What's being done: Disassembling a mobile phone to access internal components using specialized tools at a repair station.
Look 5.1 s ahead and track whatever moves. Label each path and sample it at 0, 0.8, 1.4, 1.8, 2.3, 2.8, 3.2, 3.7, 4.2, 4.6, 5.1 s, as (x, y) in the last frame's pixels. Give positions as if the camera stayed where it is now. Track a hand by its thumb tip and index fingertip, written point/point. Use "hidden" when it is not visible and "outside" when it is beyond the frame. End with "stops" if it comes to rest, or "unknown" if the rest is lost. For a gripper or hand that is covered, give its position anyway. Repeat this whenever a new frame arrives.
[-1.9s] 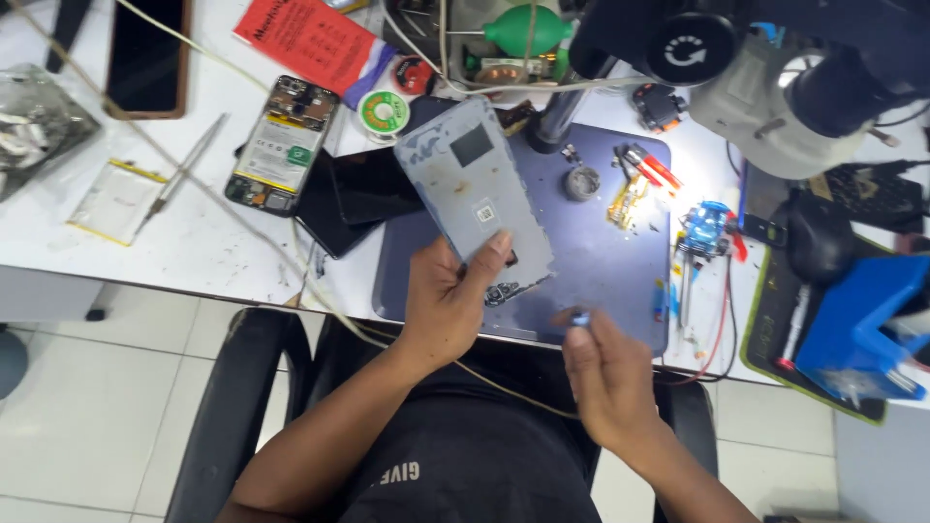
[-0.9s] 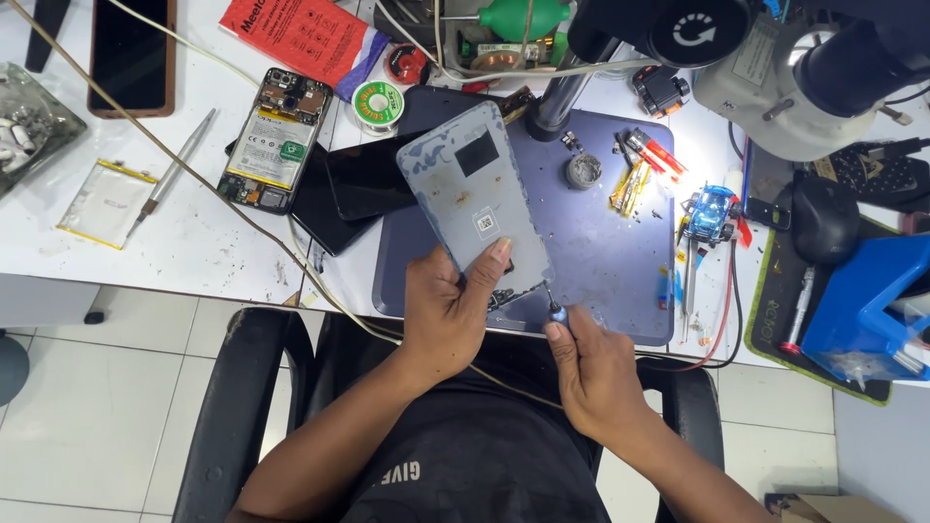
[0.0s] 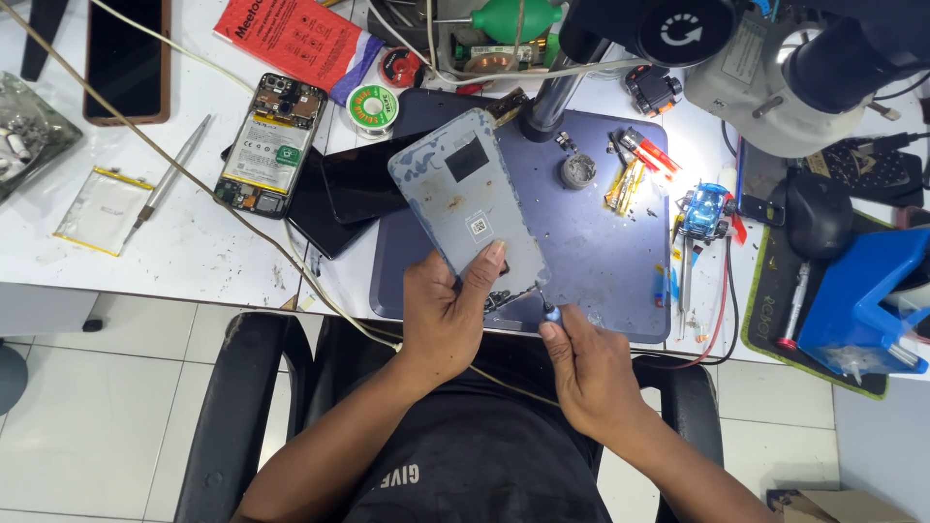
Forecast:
gray phone back cover: (466, 211) (463, 207) (466, 203) (466, 204) (462, 211) (458, 210) (455, 213) (462, 214) (461, 214) (474, 194) (462, 207)
blue corded rotary tool: (565, 341) (556, 342) (551, 347) (554, 346) (554, 347) (555, 340) (552, 342) (553, 342) (557, 339) (583, 334) (555, 351)
left hand: (497, 249)/(502, 268) (497, 247)/(507, 253) (497, 244)/(508, 261) (497, 246)/(508, 261) (494, 246)/(509, 255) (491, 243)/(510, 253) (493, 245)/(516, 259) (496, 246)/(518, 259) (493, 236)/(518, 248) (507, 239)/(449, 196) (576, 294)/(594, 304)
right hand: (548, 330)/(560, 353) (539, 334)/(551, 351) (536, 335)/(549, 352) (536, 336)/(548, 352) (533, 334)/(547, 354) (535, 329)/(547, 354) (536, 327)/(549, 353) (533, 329)/(545, 353) (540, 331)/(539, 348) (580, 316)/(553, 322) (564, 351)/(575, 340)

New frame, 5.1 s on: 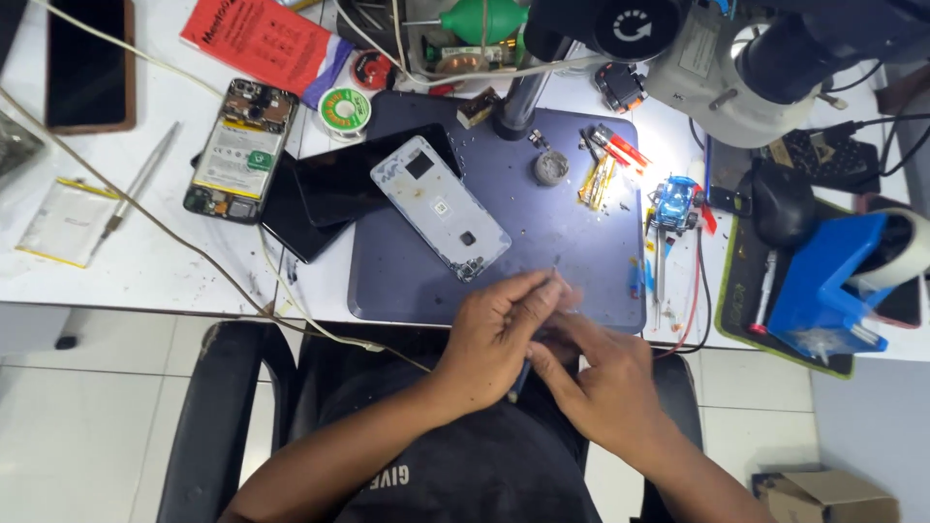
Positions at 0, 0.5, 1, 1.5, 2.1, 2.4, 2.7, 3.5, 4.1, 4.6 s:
gray phone back cover: (440, 208) (440, 208) (440, 208) (440, 208) (444, 193) (484, 250) (466, 252) (466, 254) (473, 262) (472, 262)
blue corded rotary tool: (535, 349) (486, 383) (519, 359) (553, 335) (593, 325) (602, 315) (565, 323) (567, 319) stops
left hand: (552, 291)/(571, 301) (580, 388)/(551, 402) (574, 362)/(538, 381) (493, 257)/(477, 240) (472, 224)/(476, 270) (488, 266)/(520, 283) (490, 271)/(533, 286) (480, 275)/(534, 277) (493, 279)/(543, 280) (485, 276)/(530, 275)
right hand: (544, 348)/(555, 338) (597, 400)/(597, 399) (781, 308)/(777, 325) (564, 334)/(555, 314) (565, 314)/(567, 320) (602, 301)/(563, 298) (558, 309)/(537, 307) (561, 305)/(542, 310) stops

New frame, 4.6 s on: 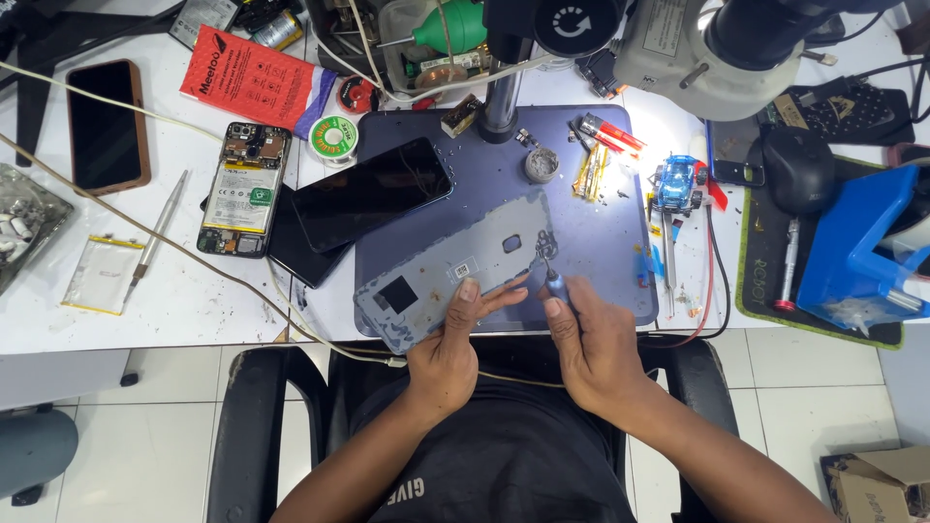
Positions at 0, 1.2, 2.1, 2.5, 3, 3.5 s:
blue corded rotary tool: (565, 314) (551, 324) (541, 333) (530, 343) (527, 341) (555, 319)
left hand: (466, 283)/(515, 276) (464, 281)/(518, 268) (439, 286)/(509, 269) (450, 294)/(535, 288) (443, 293)/(532, 287) (431, 290)/(510, 266)
right hand: (554, 302)/(537, 308) (537, 316)/(528, 323) (528, 324)/(518, 325) (510, 343)/(507, 332) (510, 340)/(507, 331) (541, 309)/(532, 319)

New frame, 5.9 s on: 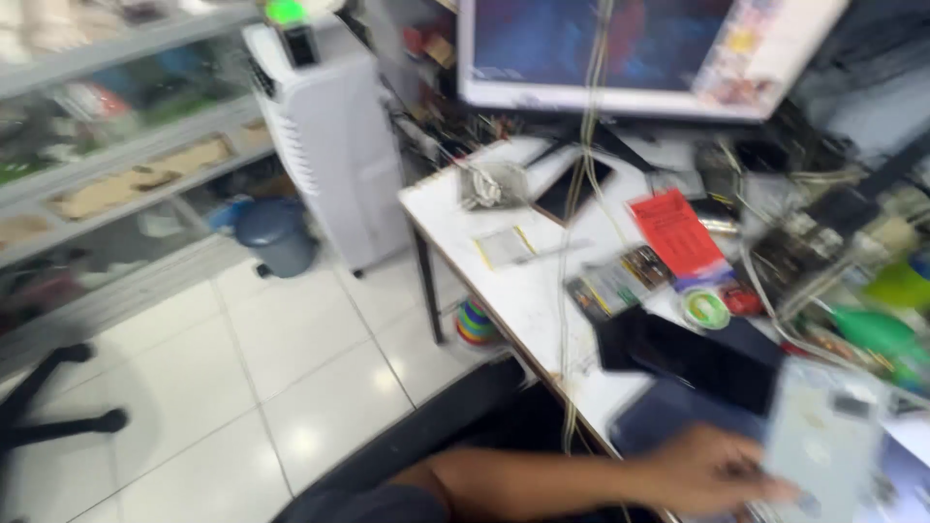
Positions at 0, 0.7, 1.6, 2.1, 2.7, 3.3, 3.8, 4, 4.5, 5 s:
gray phone back cover: (822, 443) (820, 414) (819, 415) (820, 416) (816, 414) (809, 406) (767, 357) (690, 242) (724, 246) (715, 227)
left hand: (766, 462)/(777, 455) (773, 460)/(757, 476) (774, 457)/(779, 470) (776, 461)/(756, 481) (771, 456)/(741, 478) (767, 448)/(741, 475) (743, 427)/(744, 394) (661, 293)/(657, 250) (725, 323)/(711, 307) (692, 386)/(713, 326)

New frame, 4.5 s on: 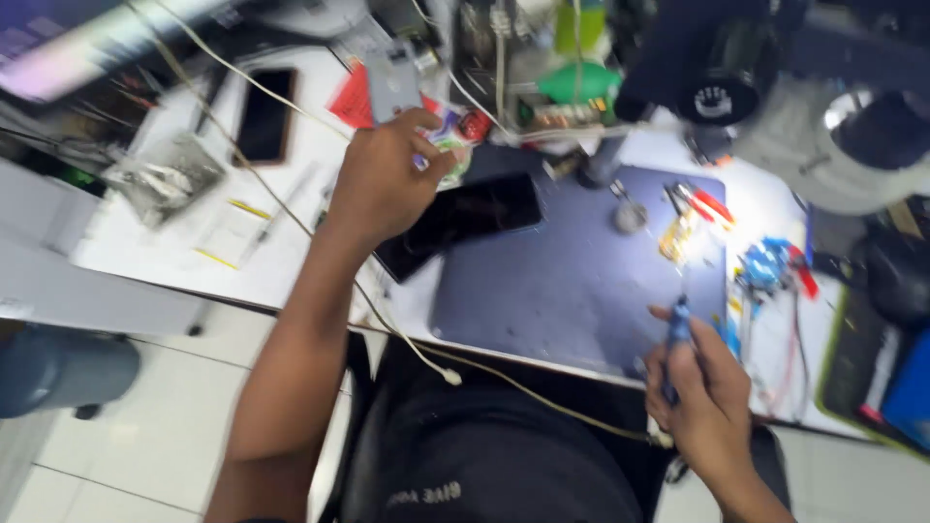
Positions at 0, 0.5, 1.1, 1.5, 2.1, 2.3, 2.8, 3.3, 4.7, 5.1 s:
gray phone back cover: (394, 90) (370, 71) stops
blue corded rotary tool: (674, 356) (666, 354) (669, 326) (600, 261) (568, 182) (587, 244) hidden hidden (412, 163) (412, 163)
blue Vivo smartphone: (477, 209) (478, 197) (494, 253) (478, 272) (394, 236) (397, 236) (445, 233) (549, 274) (557, 285) (576, 292)
red Meetoo packet: (363, 102) (363, 102) (363, 102) (363, 102) (363, 102) (363, 102) (363, 102) (363, 102) (363, 102) (324, 78)
left hand: (460, 166)/(446, 156) (485, 237)/(471, 168) (507, 254)/(512, 216) (499, 260)/(508, 249) (393, 201)/(429, 225) (394, 211)/(434, 219) (459, 246)/(482, 219) (481, 225)/(523, 229) (545, 297)/(574, 278) (309, 81)/(282, 75)
right hand: (669, 332)/(644, 304) (675, 325)/(648, 297) (614, 311)/(628, 309) (561, 239)/(566, 232) (548, 185)/(558, 185) (572, 233)/(566, 243) unknown

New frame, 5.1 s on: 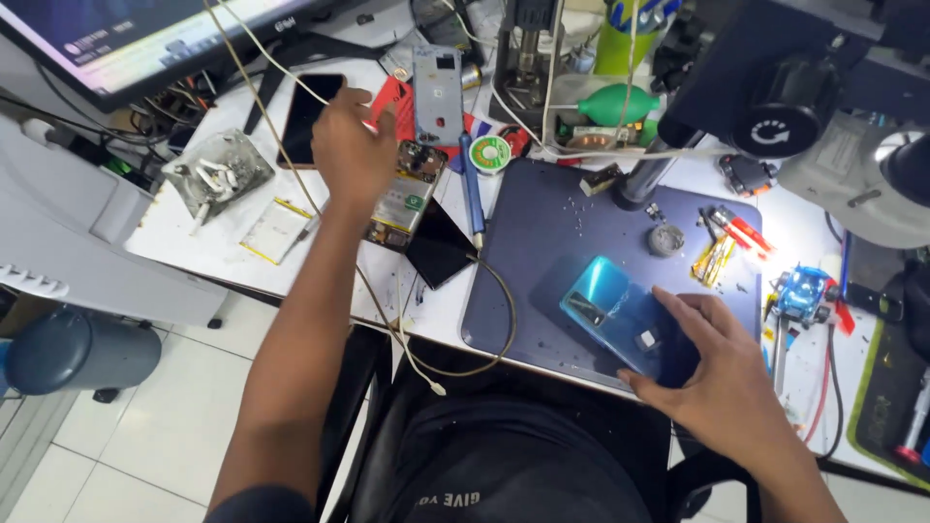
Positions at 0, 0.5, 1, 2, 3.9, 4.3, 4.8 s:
blue Vivo smartphone: (629, 324) (636, 344) (742, 340) (634, 343) (617, 340) stops
red Meetoo packet: (410, 116) (358, 68) (640, 343) (617, 342) stops
thin metal blade tool: hidden hidden hidden hidden hidden (747, 330) (705, 316)
left hand: (389, 118)/(366, 111) (271, 32)/(269, 45) (587, 319)/(580, 321) (598, 230)/(561, 219) (602, 377)/(599, 288) stops
right hand: (625, 387)/(651, 298) (635, 395)/(661, 307) (709, 400)/(757, 309) (627, 400)/(650, 319) outside (691, 327)/(700, 318) (681, 322)/(686, 308)

